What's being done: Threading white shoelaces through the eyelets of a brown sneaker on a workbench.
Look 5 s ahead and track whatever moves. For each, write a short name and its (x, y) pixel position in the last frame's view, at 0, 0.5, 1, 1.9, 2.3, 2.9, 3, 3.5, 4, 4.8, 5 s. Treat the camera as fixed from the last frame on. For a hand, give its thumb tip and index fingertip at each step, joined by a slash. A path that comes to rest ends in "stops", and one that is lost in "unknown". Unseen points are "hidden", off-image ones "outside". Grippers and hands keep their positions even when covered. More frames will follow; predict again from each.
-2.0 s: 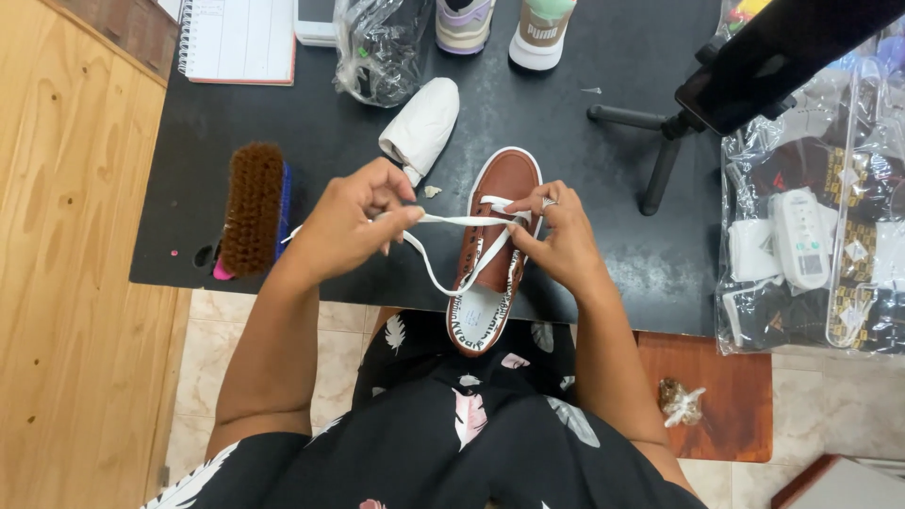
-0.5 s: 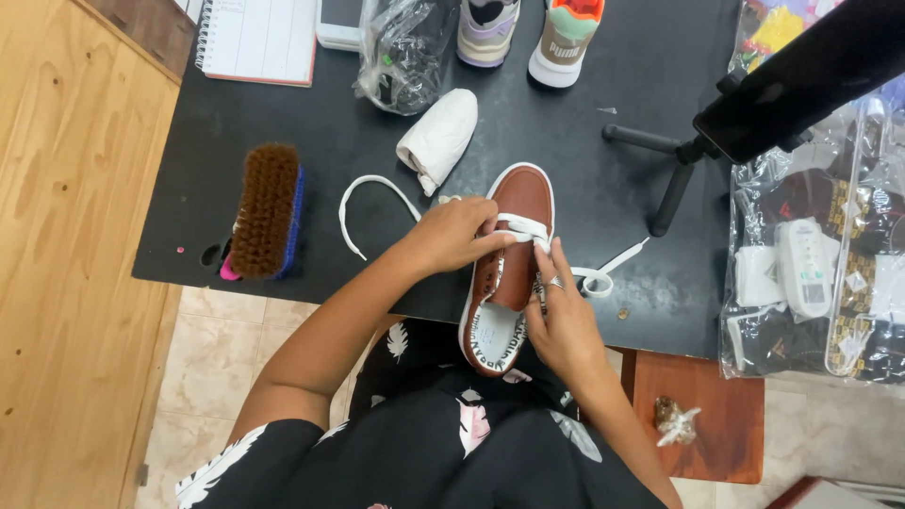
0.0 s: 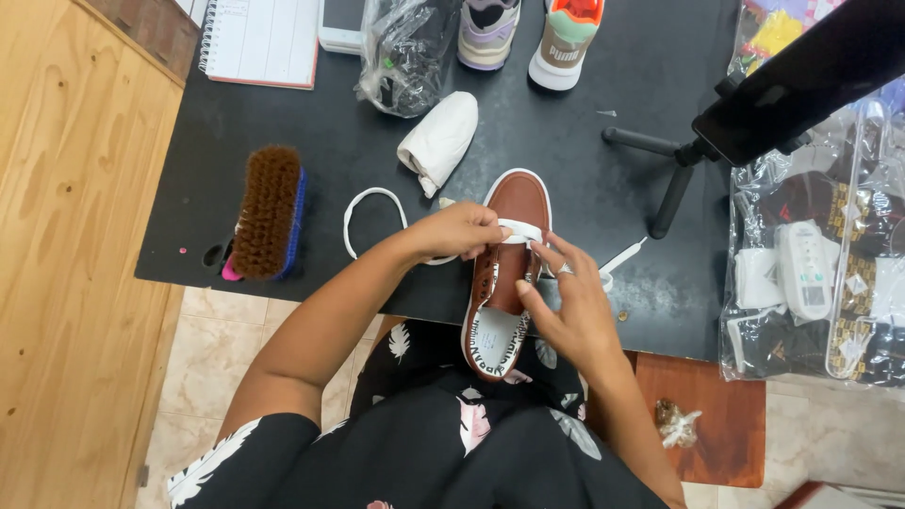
white shoelace: (519, 233) (490, 227) (467, 225) (488, 221) (488, 219) (490, 219) (492, 220) (488, 221) (520, 246) stops
left hand: (503, 236)/(490, 247) (358, 190)/(359, 230) (23, 216)/(51, 234) (485, 232)/(482, 215) (483, 222)/(480, 208) (485, 223)/(484, 213) (492, 225)/(492, 215) (509, 262)/(495, 232) (496, 256)/(477, 250) (483, 218)/(483, 222) (484, 205)/(487, 223)
right hand: (520, 291)/(531, 246) (511, 237)/(529, 244) (516, 231)/(525, 235) (502, 242)/(509, 237) (502, 243)/(506, 236) (503, 242)/(508, 235) (501, 243)/(503, 234) (501, 242)/(519, 247) (618, 323)/(616, 329) (587, 288)/(613, 304) (533, 278)/(545, 273)

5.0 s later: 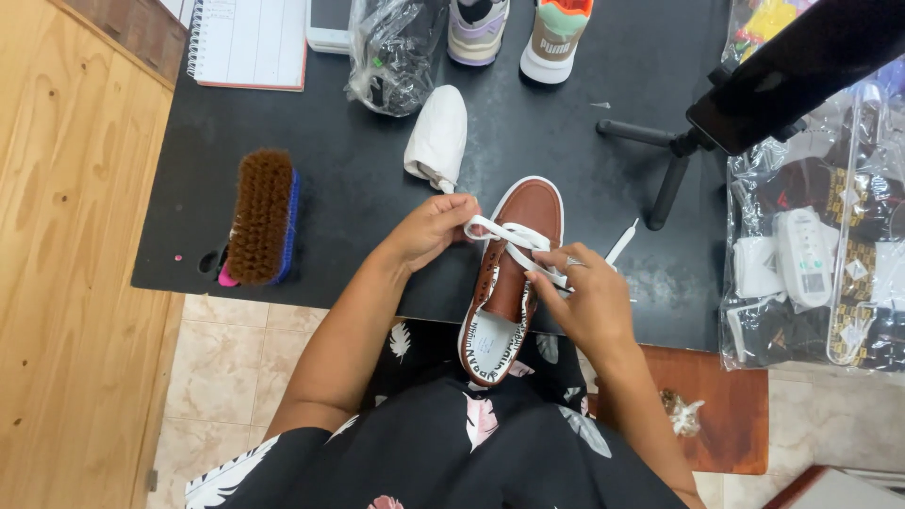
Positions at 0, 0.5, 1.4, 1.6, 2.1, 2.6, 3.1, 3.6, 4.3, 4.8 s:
white shoelace: (519, 242) (517, 240) (527, 247) (528, 249) (534, 250) (532, 246) (526, 258) (525, 257) (529, 247) (530, 247)
left hand: (478, 203)/(482, 220) (509, 262)/(513, 203) (498, 252)/(507, 216) (503, 250)/(508, 236) (557, 302)/(565, 313) (557, 294)/(564, 295) (441, 321)/(421, 302) (300, 208)/(281, 190) (510, 264)/(515, 264) (522, 273)/(524, 274)
right hand: (530, 274)/(541, 269) (521, 266)/(531, 266) (654, 311)/(663, 314) (637, 317)/(649, 316) (748, 362)/(738, 360) (861, 345)/(821, 366) (904, 313)/(879, 293) outside/(897, 300) (680, 284)/(684, 274) (559, 280)/(555, 274)

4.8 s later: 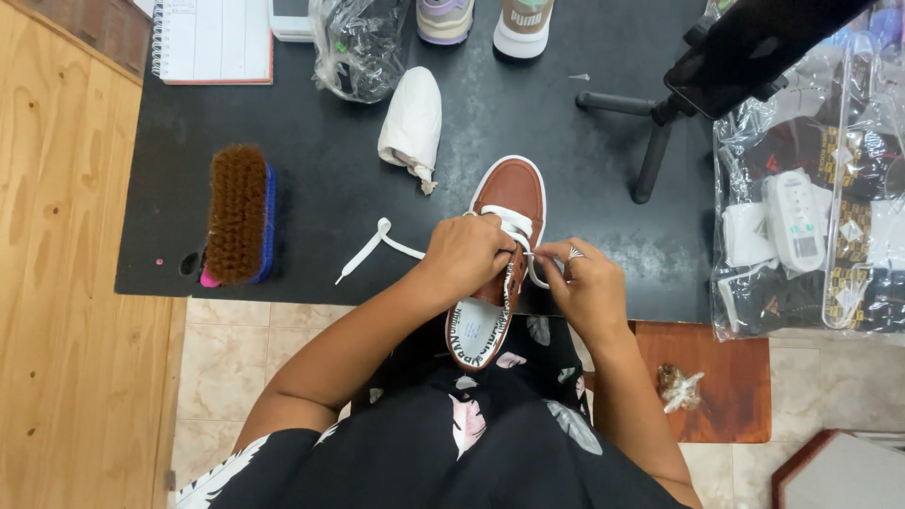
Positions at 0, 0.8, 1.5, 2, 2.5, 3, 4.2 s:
white shoelace: (511, 229) (512, 229) (509, 227) (503, 229) (489, 239) (506, 233) (490, 240)
left hand: (505, 256)/(508, 257) (511, 255)/(510, 253) (506, 251)/(501, 251) (493, 247)/(493, 245) (311, 243)/(304, 236) (492, 261)/(489, 255) (400, 256)/(389, 257)
right hand: (542, 261)/(538, 255) (532, 255)/(534, 243) (498, 279)/(536, 230) (499, 278)/(531, 229) (507, 281)/(536, 230) (509, 280)/(532, 228) (502, 274)/(536, 266)

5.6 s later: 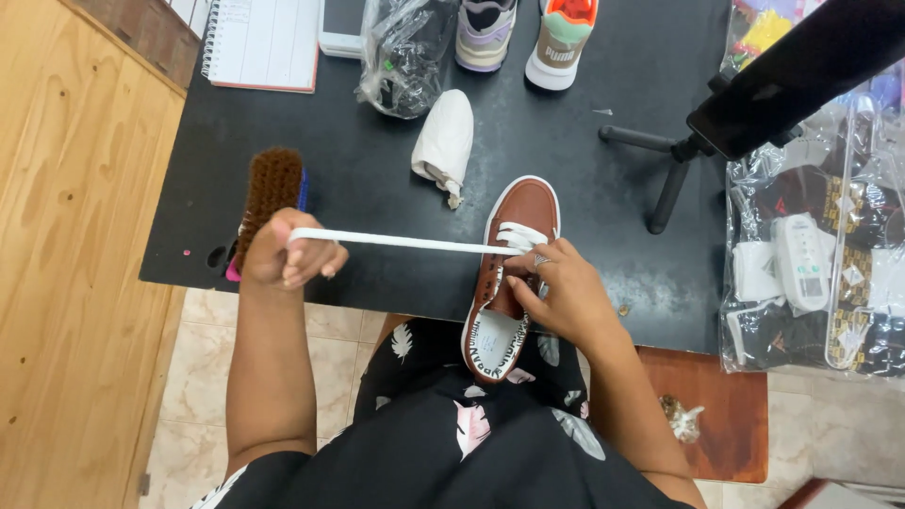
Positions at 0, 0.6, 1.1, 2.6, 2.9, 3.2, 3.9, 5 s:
white shoelace: (506, 243) (504, 242) (508, 239) (515, 242) (527, 252) stops
left hand: (278, 222)/(292, 264) (244, 192)/(257, 193) (483, 255)/(488, 248) (504, 271)/(485, 252) (500, 267)/(483, 263) (490, 249)/(486, 241) (483, 243)/(484, 252) (496, 267)/(496, 232)
right hand: (514, 284)/(516, 275) (512, 278)/(528, 290) (506, 266)/(527, 270) (527, 273)/(534, 271) (674, 327)/(674, 325) (689, 338)/(687, 348) (668, 333)/(667, 345) (866, 349)/(864, 355)

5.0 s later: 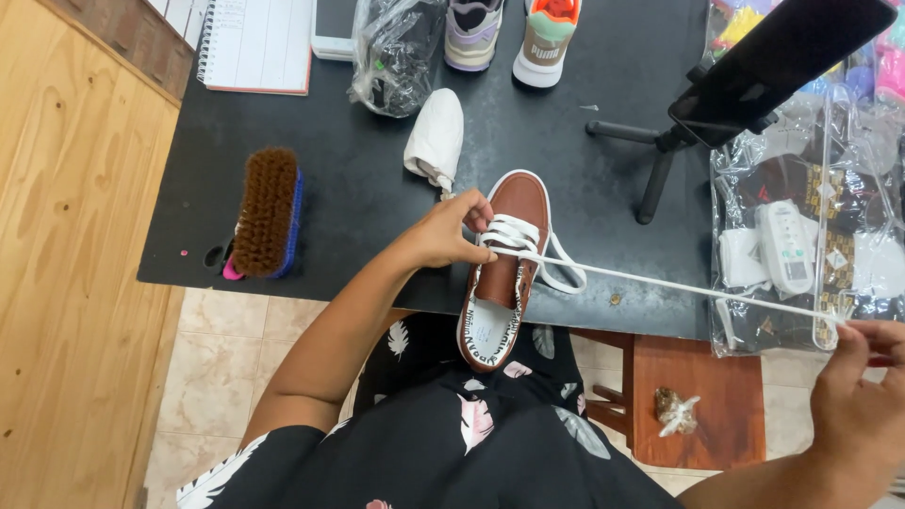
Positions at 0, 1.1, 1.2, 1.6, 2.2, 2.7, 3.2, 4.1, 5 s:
left hand: (490, 257)/(489, 223) (538, 281)/(566, 272) (545, 281)/(556, 285) (506, 316)/(512, 279) (462, 244)/(458, 236) (521, 268)/(526, 263) (524, 270)/(531, 266) (526, 266)/(530, 263) (399, 237)/(394, 241)
right hand: (852, 325)/(850, 330) (830, 247)/(824, 242) (830, 232)/(819, 237) (816, 236)/(805, 227) (563, 280)/(561, 273) (557, 273)/(552, 270) (548, 270)/(547, 269) (567, 250)/(568, 249) (537, 298)/(560, 241)

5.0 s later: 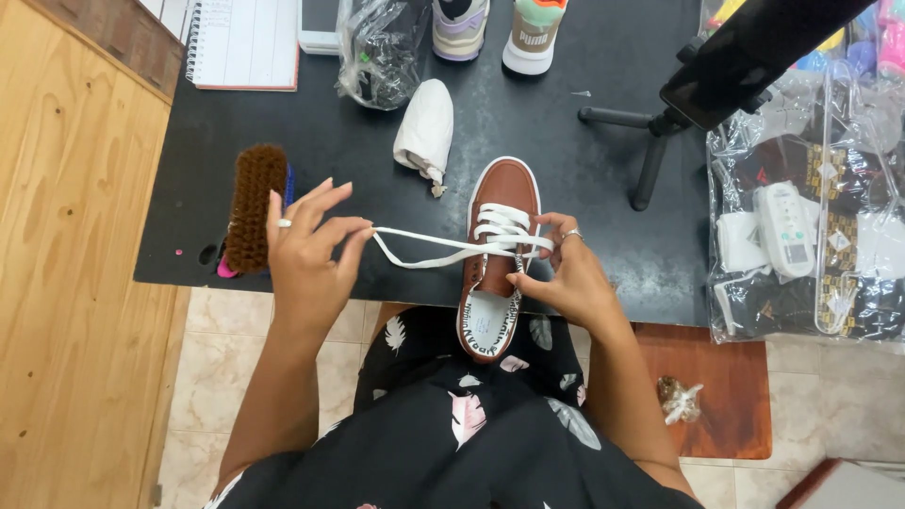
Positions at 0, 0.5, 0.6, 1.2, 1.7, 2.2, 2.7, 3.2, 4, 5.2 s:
left hand: (373, 228)/(368, 232) (496, 269)/(484, 270) (498, 271)/(490, 265) (500, 262)/(492, 260) (483, 260)/(470, 265) (490, 274)/(469, 285) (476, 259)/(463, 266) (393, 226)/(384, 257) (446, 250)/(450, 243) (500, 284)/(477, 245)
right hand: (518, 286)/(541, 228) (505, 280)/(528, 230) (511, 278)/(530, 227) (515, 273)/(526, 224) (519, 275)/(530, 220) (495, 285)/(494, 255) (622, 248)/(617, 250) (493, 272)/(495, 266) (485, 260)/(500, 264) (491, 250)/(505, 260)

